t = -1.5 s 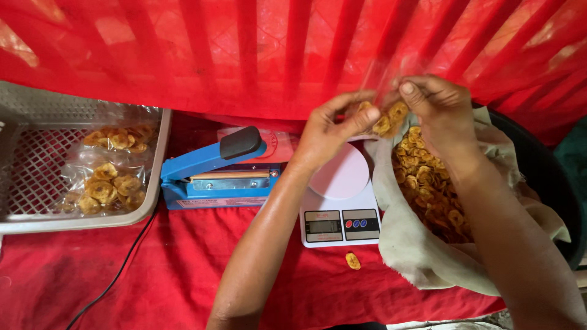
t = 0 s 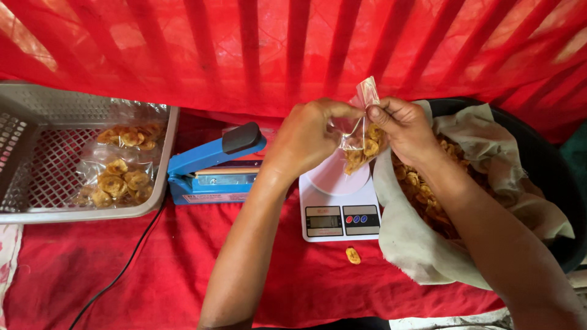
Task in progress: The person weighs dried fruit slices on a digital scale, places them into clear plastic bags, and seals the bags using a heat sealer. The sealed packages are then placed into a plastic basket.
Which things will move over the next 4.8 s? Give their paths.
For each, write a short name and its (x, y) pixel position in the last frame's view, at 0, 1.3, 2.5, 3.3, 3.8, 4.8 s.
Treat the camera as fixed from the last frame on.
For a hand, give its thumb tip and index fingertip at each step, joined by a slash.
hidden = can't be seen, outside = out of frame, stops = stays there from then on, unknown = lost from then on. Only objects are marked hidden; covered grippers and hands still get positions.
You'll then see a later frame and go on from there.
clear plastic bag of dried fruit slices: (361, 138) (284, 157) (236, 166) (234, 165) (234, 167) (231, 170)
left hand: (338, 135)/(360, 112) (284, 172)/(270, 152) (240, 184)/(225, 171) (246, 189)/(213, 174) (248, 190)/(212, 180) (247, 191)/(211, 181)
right hand: (373, 111)/(368, 112) (278, 130)/(275, 133) (218, 145)/(207, 138) (218, 151)/(205, 131) (221, 150)/(207, 138) (214, 160)/(193, 148)

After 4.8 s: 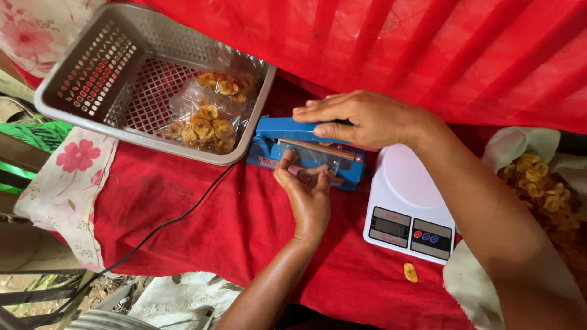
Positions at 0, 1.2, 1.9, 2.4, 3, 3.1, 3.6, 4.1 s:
clear plastic bag of dried fruit slices: (316, 147) (316, 149) (316, 149) (315, 149) (315, 149) (314, 149) (314, 114) (317, 115)
left hand: (326, 173)/(294, 152) (327, 173)/(293, 151) (325, 173)/(292, 152) (327, 175)/(281, 149) (327, 175)/(290, 149) (327, 175)/(291, 149) stops
right hand: (317, 134)/(297, 116) (325, 139)/(303, 125) (327, 141)/(306, 129) (326, 143)/(307, 130) stops

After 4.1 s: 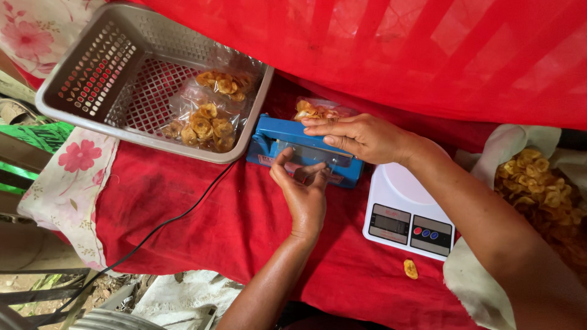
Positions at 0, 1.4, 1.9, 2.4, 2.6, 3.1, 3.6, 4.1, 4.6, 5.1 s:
left hand: (327, 171)/(293, 150) (319, 170)/(312, 158) stops

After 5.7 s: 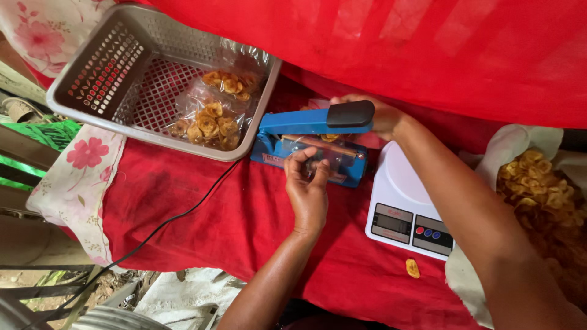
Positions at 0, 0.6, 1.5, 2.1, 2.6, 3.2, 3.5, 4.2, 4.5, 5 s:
clear plastic bag of dried fruit slices: (326, 140) (349, 139) (442, 113) (419, 123) (420, 122) (416, 122) (416, 123) (434, 159) (405, 150) (338, 137)
left hand: (325, 163)/(316, 152) (329, 165)/(324, 155) (433, 124)/(430, 107) (421, 125)/(418, 118) (420, 124)/(416, 126) (419, 126)/(413, 125) (417, 126)/(412, 124) (417, 147)/(401, 127) (382, 165)/(368, 145) (323, 155)/(327, 151)
right hand: (338, 104)/(332, 109) (364, 117)/(355, 100) (460, 122)/(456, 95) (435, 123)/(428, 112) (453, 103)/(449, 101) (430, 120)/(421, 117) (426, 125)/(417, 120) (444, 166)/(426, 134) (420, 137)/(408, 107) (332, 102)/(322, 87)

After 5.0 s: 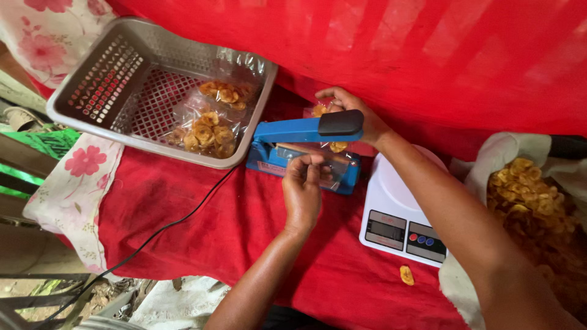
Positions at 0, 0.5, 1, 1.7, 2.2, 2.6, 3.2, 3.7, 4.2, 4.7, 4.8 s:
clear plastic bag of dried fruit slices: (330, 144) (324, 147) (323, 148) (322, 148) (317, 154) (315, 145) (314, 124) stops
left hand: (316, 162)/(319, 158) (324, 171)/(309, 158) (323, 172)/(305, 158) (323, 172)/(304, 159) (322, 172)/(303, 158) (321, 171)/(302, 158) (321, 171)/(302, 158) (320, 172)/(302, 158) (318, 171)/(307, 160) (321, 167)/(315, 158) (322, 167)/(316, 162)
right hand: (324, 110)/(314, 95) (310, 110)/(306, 103) (308, 111)/(305, 109) (326, 82)/(320, 77) (308, 134)/(293, 121) (321, 142)/(301, 128) (325, 145)/(306, 133) stops

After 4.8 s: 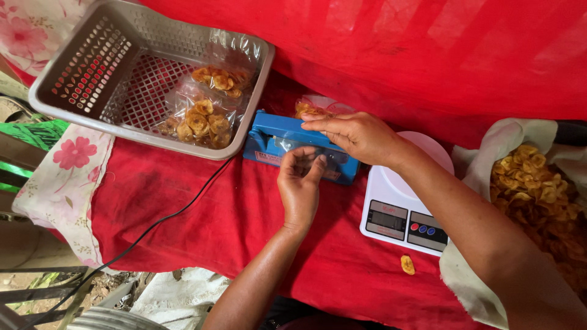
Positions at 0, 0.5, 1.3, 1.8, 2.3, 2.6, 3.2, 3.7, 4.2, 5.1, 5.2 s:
clear plastic bag of dried fruit slices: (315, 111) (315, 111) (314, 110) (314, 110) (313, 111) (313, 111) (313, 111) (322, 136) (319, 128) stops
right hand: (325, 136)/(305, 123) (325, 136)/(306, 124) (324, 135)/(305, 123) (323, 136)/(306, 123) (326, 135)/(306, 124) (326, 135)/(306, 123) (324, 133)/(305, 122) (340, 104)/(337, 105) (337, 103)/(330, 93) stops

